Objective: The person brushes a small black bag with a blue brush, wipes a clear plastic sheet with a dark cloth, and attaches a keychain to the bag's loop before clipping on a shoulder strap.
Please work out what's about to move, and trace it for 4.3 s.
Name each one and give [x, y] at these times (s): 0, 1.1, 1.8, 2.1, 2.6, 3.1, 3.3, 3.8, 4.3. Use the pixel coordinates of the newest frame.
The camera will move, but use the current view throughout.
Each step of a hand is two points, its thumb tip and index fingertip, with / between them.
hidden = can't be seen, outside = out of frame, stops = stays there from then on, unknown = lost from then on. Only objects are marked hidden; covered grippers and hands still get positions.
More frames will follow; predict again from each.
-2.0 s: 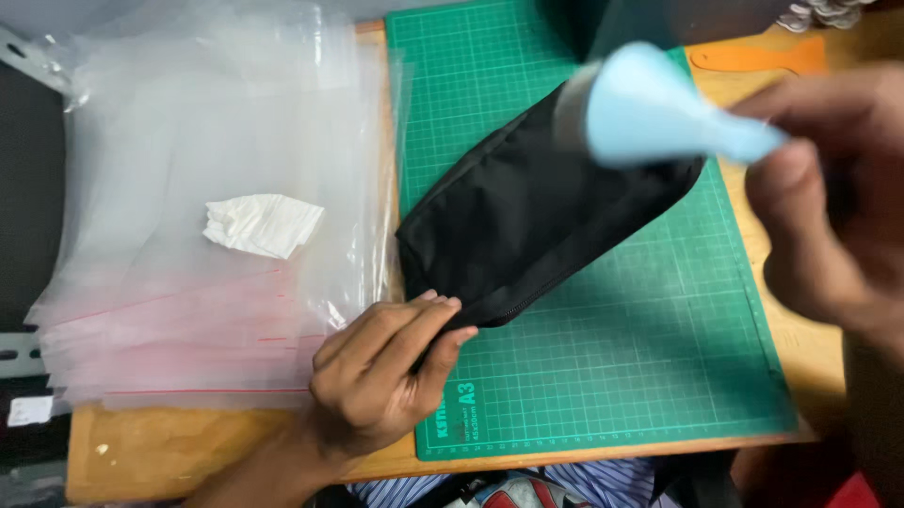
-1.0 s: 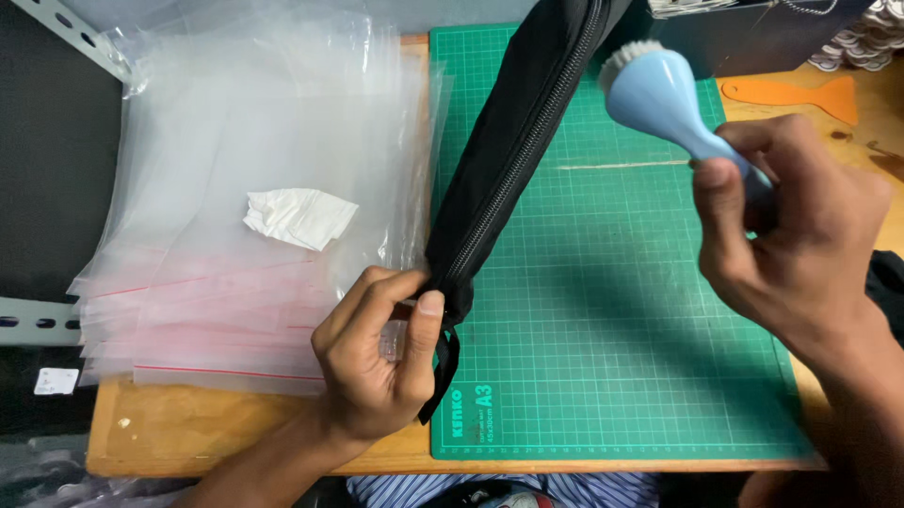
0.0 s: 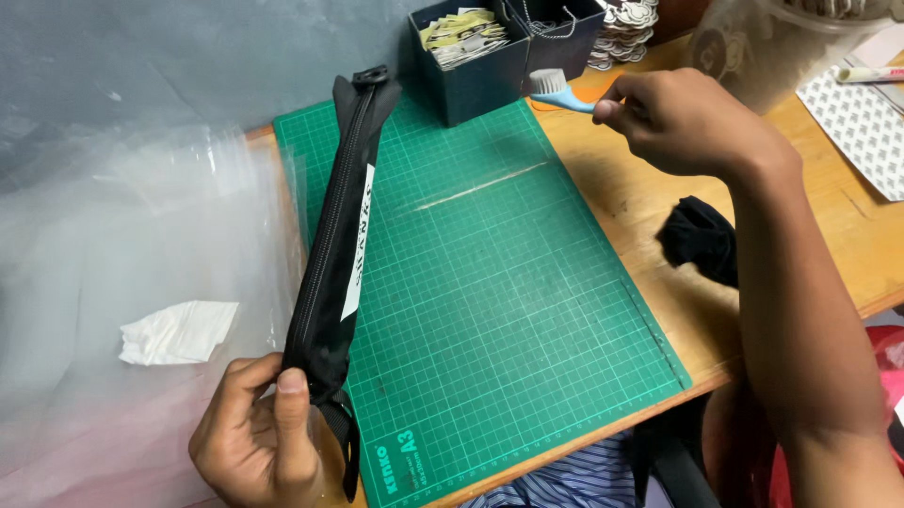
black zip pouch with Shanks print: [339, 233] [370, 262] [486, 155] [484, 155] [473, 176] [443, 196] [431, 205] [401, 233] [420, 232]
blue brush: [579, 103] [601, 132] [590, 144] stops
left hand: [292, 371]/[298, 371] [305, 376]/[300, 375] [430, 201]/[426, 203] [451, 266]/[393, 167] [450, 278]/[436, 257] [454, 317]/[435, 276] [421, 325]/[407, 305] [326, 297]/[253, 229] [386, 245]/[394, 230]
right hand: [603, 109]/[620, 130] [632, 143]/[641, 152] [465, 229]/[462, 173] [482, 235]/[453, 215] [468, 254]/[473, 248] [458, 269]/[474, 261] [499, 196]/[515, 210] [512, 127]/[521, 148] [447, 269]/[475, 254]

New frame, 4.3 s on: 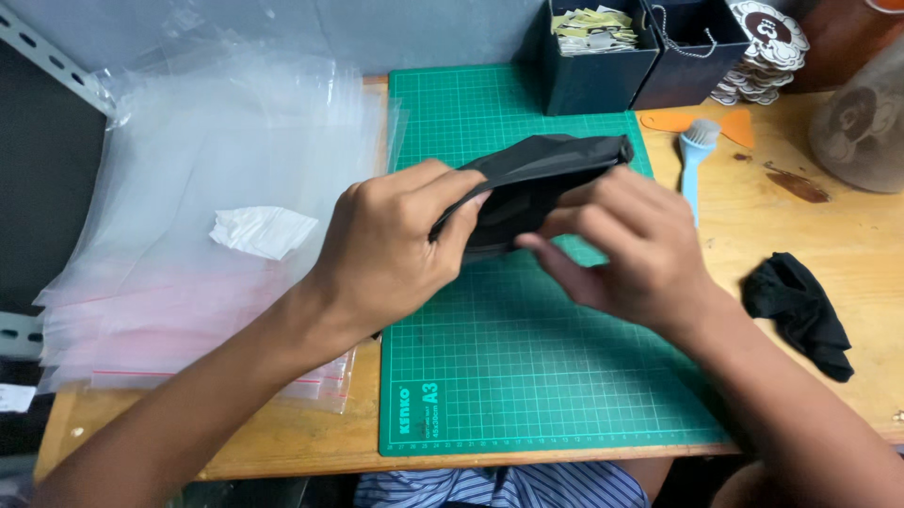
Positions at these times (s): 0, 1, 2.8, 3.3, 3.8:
black zip pouch with Shanks print: [508, 195] [490, 202] [463, 277] stops
black shoulder strap: hidden [558, 235] [563, 169] [563, 141] [656, 158]
left hand: [476, 196]/[487, 184] [458, 245]/[462, 190] [721, 224]/[582, 148] [540, 161]/[504, 152] [744, 166]/[777, 100]
right hand: [523, 237]/[555, 231] [590, 242]/[593, 272] unknown

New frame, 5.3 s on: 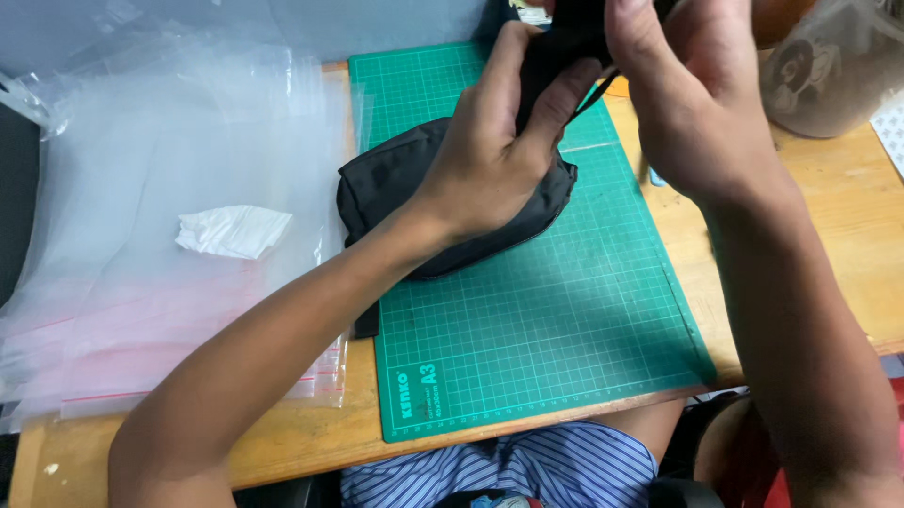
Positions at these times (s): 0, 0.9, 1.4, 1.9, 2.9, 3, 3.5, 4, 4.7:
black zip pouch with Shanks print: [424, 183] [454, 178] [466, 132] [461, 94] [425, 112] stops
black shoulder strap: [568, 49] [728, 93] [712, 117] [766, 167] stops
clear plastic zip bag: hidden hidden hidden hidden hidden [230, 258] [204, 261] [158, 323] [216, 337]
crumpled white tissue: [233, 230] [233, 230] [233, 230] [233, 230] [233, 230] [233, 230] [222, 255] [220, 136] [228, 196]
left hand: [589, 74]/[579, 51] [492, 254]/[478, 231] [420, 135]/[452, 128] [407, 34]/outside [234, 314]/[185, 247] [230, 324]/[170, 252] [131, 337]/[125, 327] outside outside
right hand: outside [725, 120]/[756, 122] [680, 115]/[771, 82] unknown

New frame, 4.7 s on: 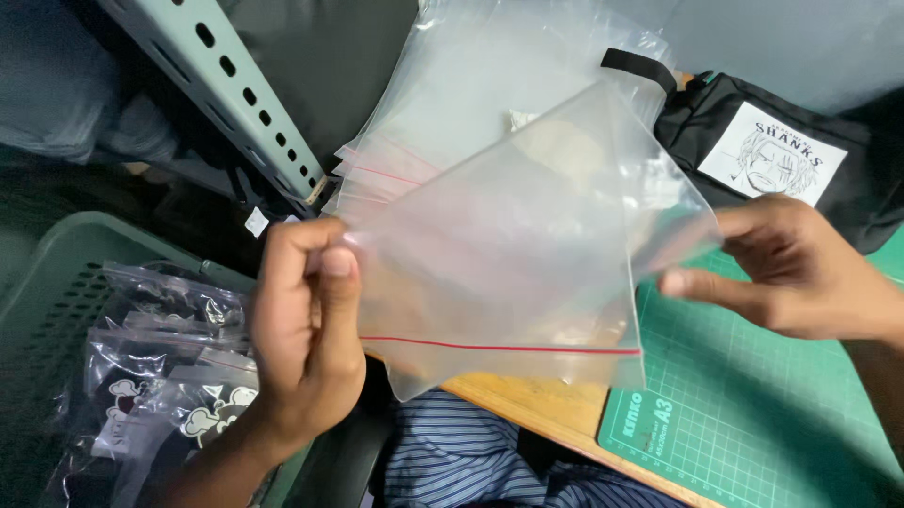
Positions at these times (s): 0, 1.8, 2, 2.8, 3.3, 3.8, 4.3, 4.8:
clear plastic zip bag: [523, 261] [765, 320] outside [819, 428] [795, 394] stops
dark wiping cloth: outside outside outside outside outside outside [617, 423] [752, 486]
left hand: [349, 270]/[350, 247] [832, 114]/[804, 131] [787, 190]/[840, 144] [737, 470]/[827, 412] [725, 445]/[802, 378] outside/[715, 443] [595, 490]/[638, 423] [578, 441]/[603, 418]
right hand: [689, 296]/[648, 253] outside outside outside outside outside [732, 464]/[738, 416] outside/[894, 472]

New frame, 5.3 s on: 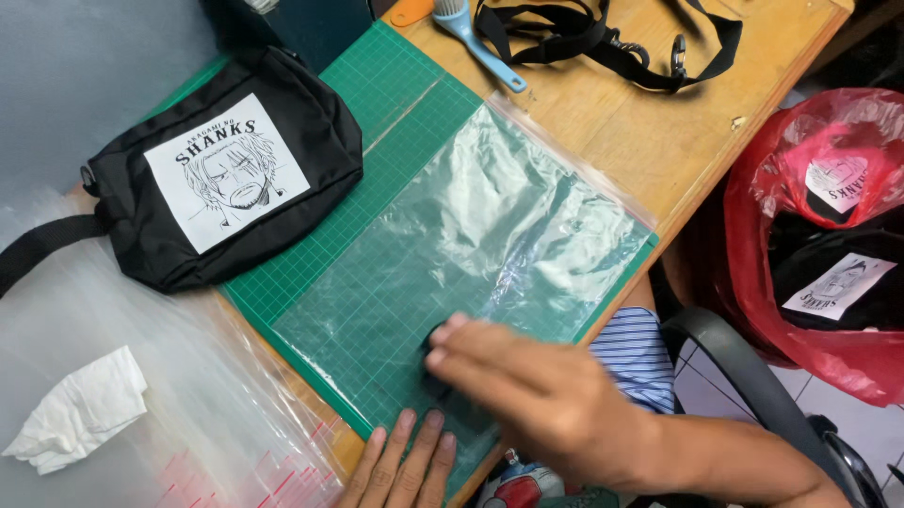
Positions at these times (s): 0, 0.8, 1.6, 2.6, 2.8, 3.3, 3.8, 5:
black zip pouch with Shanks print: [226, 172] [226, 172] [226, 172] [226, 172] [226, 172] [226, 172] [244, 154] [458, 307]
dark wiping cloth: [445, 360] [398, 341] [381, 317] [496, 209] [572, 146] [608, 135] stops
left hand: [439, 479]/[449, 439] outside/[450, 436] outside/[449, 436] outside/[452, 439] outside/[454, 442] [211, 323]/[155, 284] [173, 296]/[189, 323] outside
right hand: [481, 398]/[438, 362] [476, 353]/[385, 335] [437, 323]/[359, 315] [499, 223]/[468, 203] [591, 127]/[559, 123] [430, 153]/[431, 114] [363, 80]/[380, 86] outside

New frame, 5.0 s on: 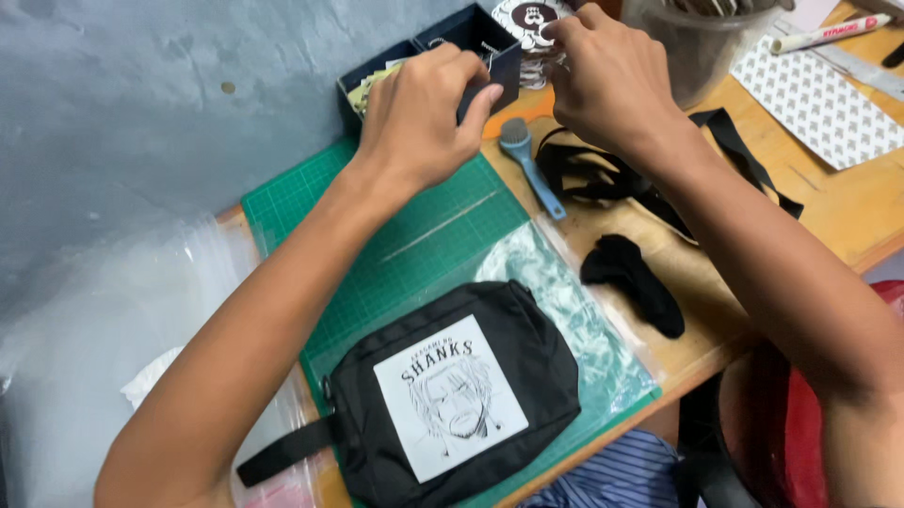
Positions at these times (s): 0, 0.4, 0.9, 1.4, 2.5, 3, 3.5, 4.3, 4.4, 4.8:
white cartoon hang tag: [531, 20] [546, 9] [547, 14] hidden [426, 126] [365, 365] [338, 375] [348, 367] stops
silver ball chain: hidden hidden hidden hidden [453, 60] [392, 335] [348, 361] [395, 359] [397, 360] [405, 355]
left hand: [495, 92]/[480, 90] [520, 47]/[520, 36] [512, 37]/[511, 38] unknown
right hand: [549, 67]/[551, 31] [567, 65]/[545, 47] [574, 40]/[565, 40] outside/[567, 19] [471, 63]/[461, 66] [403, 337]/[396, 331] [356, 363]/[359, 358] [401, 361]/[403, 357] [403, 360]/[405, 359] [411, 360]/[420, 358]

